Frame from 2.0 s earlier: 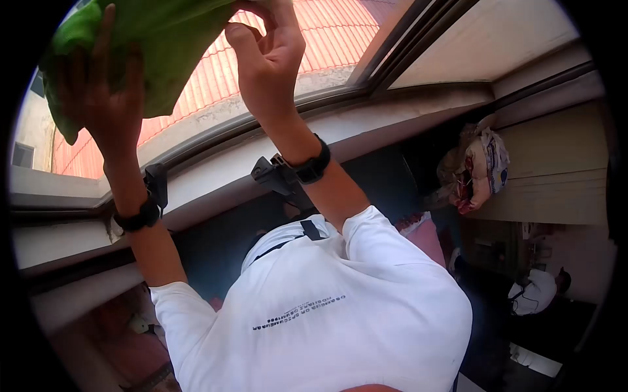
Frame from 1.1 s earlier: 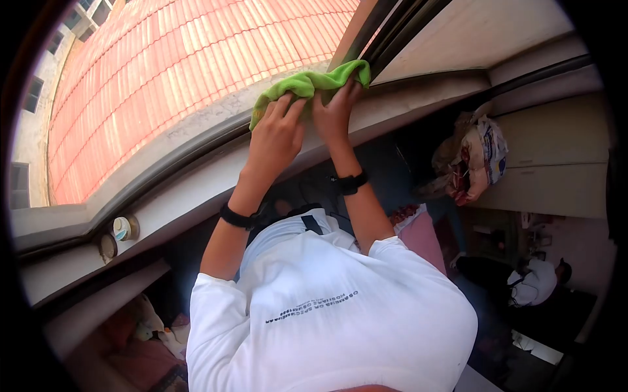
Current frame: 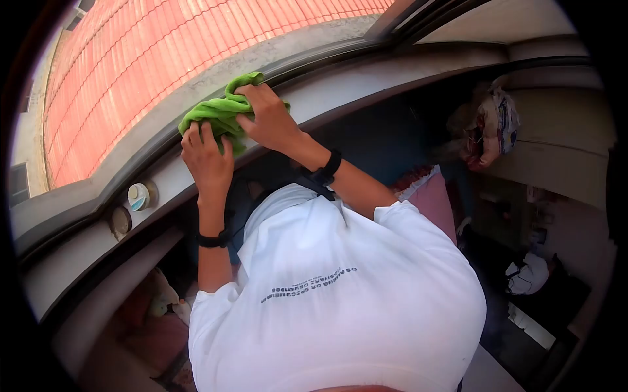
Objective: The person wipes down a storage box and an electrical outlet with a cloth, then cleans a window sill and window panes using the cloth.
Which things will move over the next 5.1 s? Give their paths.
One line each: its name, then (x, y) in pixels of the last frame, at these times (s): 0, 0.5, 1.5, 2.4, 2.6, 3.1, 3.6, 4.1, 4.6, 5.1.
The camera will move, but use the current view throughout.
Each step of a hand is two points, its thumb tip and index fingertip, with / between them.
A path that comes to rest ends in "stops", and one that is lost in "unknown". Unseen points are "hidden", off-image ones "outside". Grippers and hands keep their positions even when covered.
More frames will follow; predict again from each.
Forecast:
green cleaning cloth: (222, 113) (288, 83) (205, 145) (180, 146) (174, 158) (248, 107) (147, 179) (117, 210) (116, 215) (211, 171)
small jar with white and blue lid: (141, 196) (141, 196) (141, 196) (138, 196) (141, 196) (143, 209) (142, 239) (133, 260) (126, 252) (125, 215)
left hand: (223, 133)/(207, 115) (271, 105)/(265, 92) (227, 170)/(220, 147) (153, 190)/(122, 186) (153, 190)/(129, 188) (154, 204)/(132, 202) (153, 238)/(131, 229) (144, 261)/(122, 251) (137, 252)/(114, 243) (138, 214)/(116, 203)
right hand: (244, 109)/(245, 87) (299, 73)/(308, 57) (218, 136)/(218, 105) (171, 158)/(170, 135) (173, 174)/(165, 144) (239, 102)/(248, 89) (142, 192)/(133, 166) (117, 220)/(108, 202) (117, 225)/(107, 207) (202, 170)/(202, 151)

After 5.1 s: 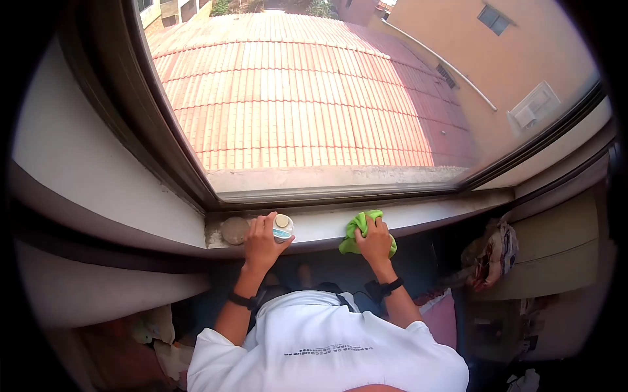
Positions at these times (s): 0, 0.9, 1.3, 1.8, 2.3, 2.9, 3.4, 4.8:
green cleaning cloth: (365, 232) (387, 200) (368, 203) (381, 206) (368, 194) (345, 190) (383, 155) (496, 125)
left hand: (290, 235)/(275, 212) (289, 229)/(275, 207) (289, 228)/(278, 203) (334, 227)/(326, 206) (358, 202)/(352, 192) (339, 199)/(330, 183) (352, 189)/(335, 161) (498, 88)/(504, 67)
right hand: (358, 229)/(364, 217) (386, 207)/(389, 193) (366, 212)/(366, 195) (382, 205)/(386, 189) (392, 193)/(397, 186) (369, 194)/(382, 189) (424, 160)/(431, 145) (481, 166)/(494, 162)

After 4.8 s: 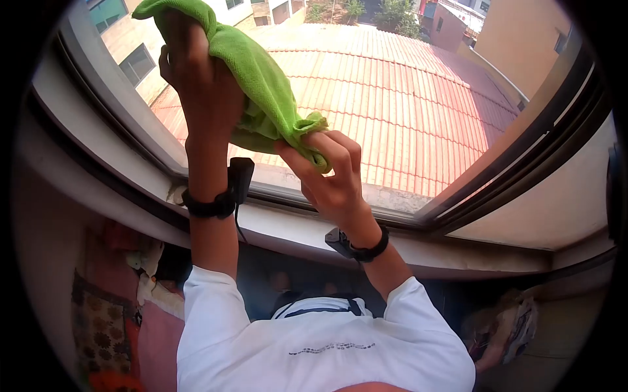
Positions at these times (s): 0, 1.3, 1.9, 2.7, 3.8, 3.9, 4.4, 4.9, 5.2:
green cleaning cloth: (253, 83) (207, 129) (257, 138) (281, 200) (274, 183) (251, 180) (357, 121) (439, 176) (451, 186)
left hand: (224, 35)/(203, 14) (180, 111)/(171, 103) (242, 126)/(211, 88) (278, 202)/(261, 169) (268, 176)/(251, 152) (231, 169)/(227, 158) (321, 108)/(292, 70) (415, 204)/(412, 166) (421, 210)/(445, 185)
right hand: (292, 159)/(277, 147) (234, 158)/(212, 138) (299, 146)/(280, 129) (286, 205)/(284, 190) (287, 192)/(286, 176) (275, 206)/(267, 183) (398, 117)/(400, 89) (441, 167)/(473, 156) (436, 178)/(474, 170)

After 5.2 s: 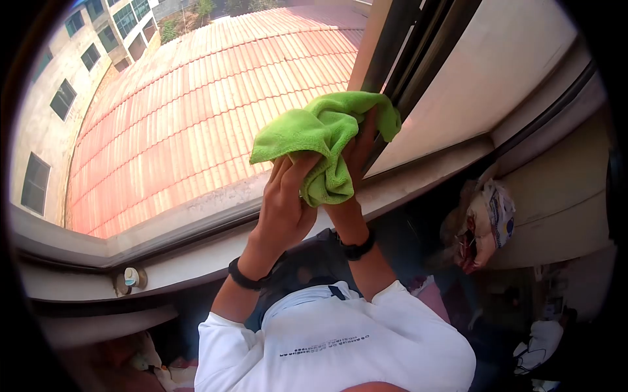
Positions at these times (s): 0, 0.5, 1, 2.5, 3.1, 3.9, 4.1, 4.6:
green cleaning cloth: (324, 139) (316, 77) (263, 211) (198, 235) (194, 228) hidden hidden (31, 245)
left hand: (304, 184)/(309, 146) (342, 169)/(302, 93) (274, 238)/(256, 212) (205, 248)/(191, 242) (183, 242)/(169, 230) unknown
right hand: (306, 138)/(345, 107) (280, 72)/(328, 23) (251, 209)/(265, 197) (238, 248)/(225, 230) (209, 247)/(203, 221) unknown

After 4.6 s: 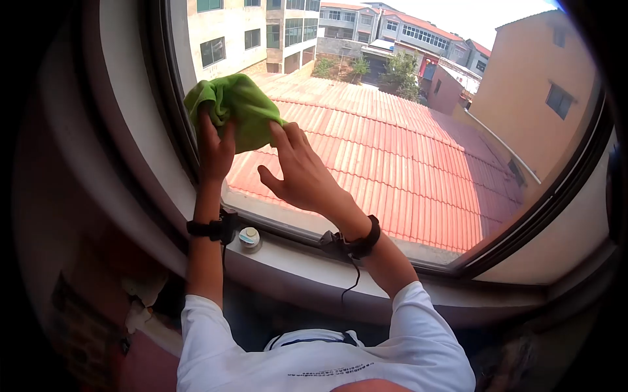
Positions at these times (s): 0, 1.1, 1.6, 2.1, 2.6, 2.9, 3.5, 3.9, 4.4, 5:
green cleaning cloth: (237, 110) (413, 91) (440, 138) (302, 118) (455, 83) (510, 199) (471, 238) (426, 284) (442, 307) (449, 306)
left hand: (219, 101)/(199, 81) (394, 69)/(378, 39) (422, 177)/(428, 152) (298, 128)/(288, 104) (441, 45)/(440, 26) (518, 196)/(538, 183) (481, 223)/(499, 207) (426, 271)/(433, 266) (435, 302)/(450, 297) (450, 301)/(465, 290)
right hand: (263, 155)/(270, 104) (404, 133)/(417, 96) (460, 140)/(473, 137) (344, 143)/(360, 118) (484, 147)/(494, 128) (454, 221)/(455, 214) (448, 241)/(444, 238) (427, 305)/(424, 302) (437, 322)/(446, 315) (460, 304)/(444, 296)

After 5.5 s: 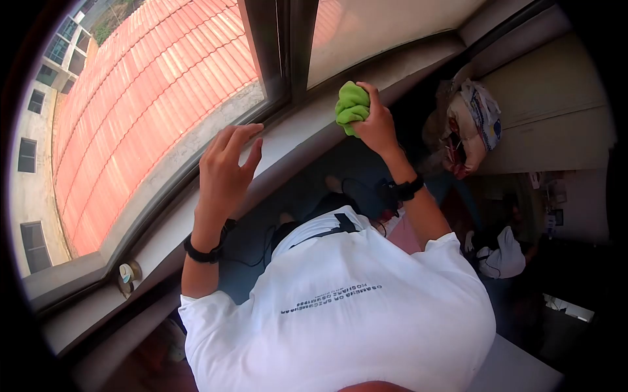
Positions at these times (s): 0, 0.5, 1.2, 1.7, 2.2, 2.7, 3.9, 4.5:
green cleaning cloth: (352, 107) (332, 87) (368, 73) (344, 55) (385, 33) (366, 39) (351, 38) (351, 124)
left hand: (260, 138)/(258, 126) (316, 43)/(285, 39) (314, 38)/(261, 23) (308, 45)/(270, 32) (307, 47)/(272, 36) (305, 47)/(268, 36) (310, 51)/(276, 33) (333, 122)/(348, 95)
right hand: (349, 112)/(356, 87) (328, 102)/(316, 73) (366, 85)/(358, 62) (338, 65)/(338, 45) (377, 37)/(388, 21) (364, 46)/(366, 25) (338, 53)/(340, 22) (367, 130)/(347, 110)

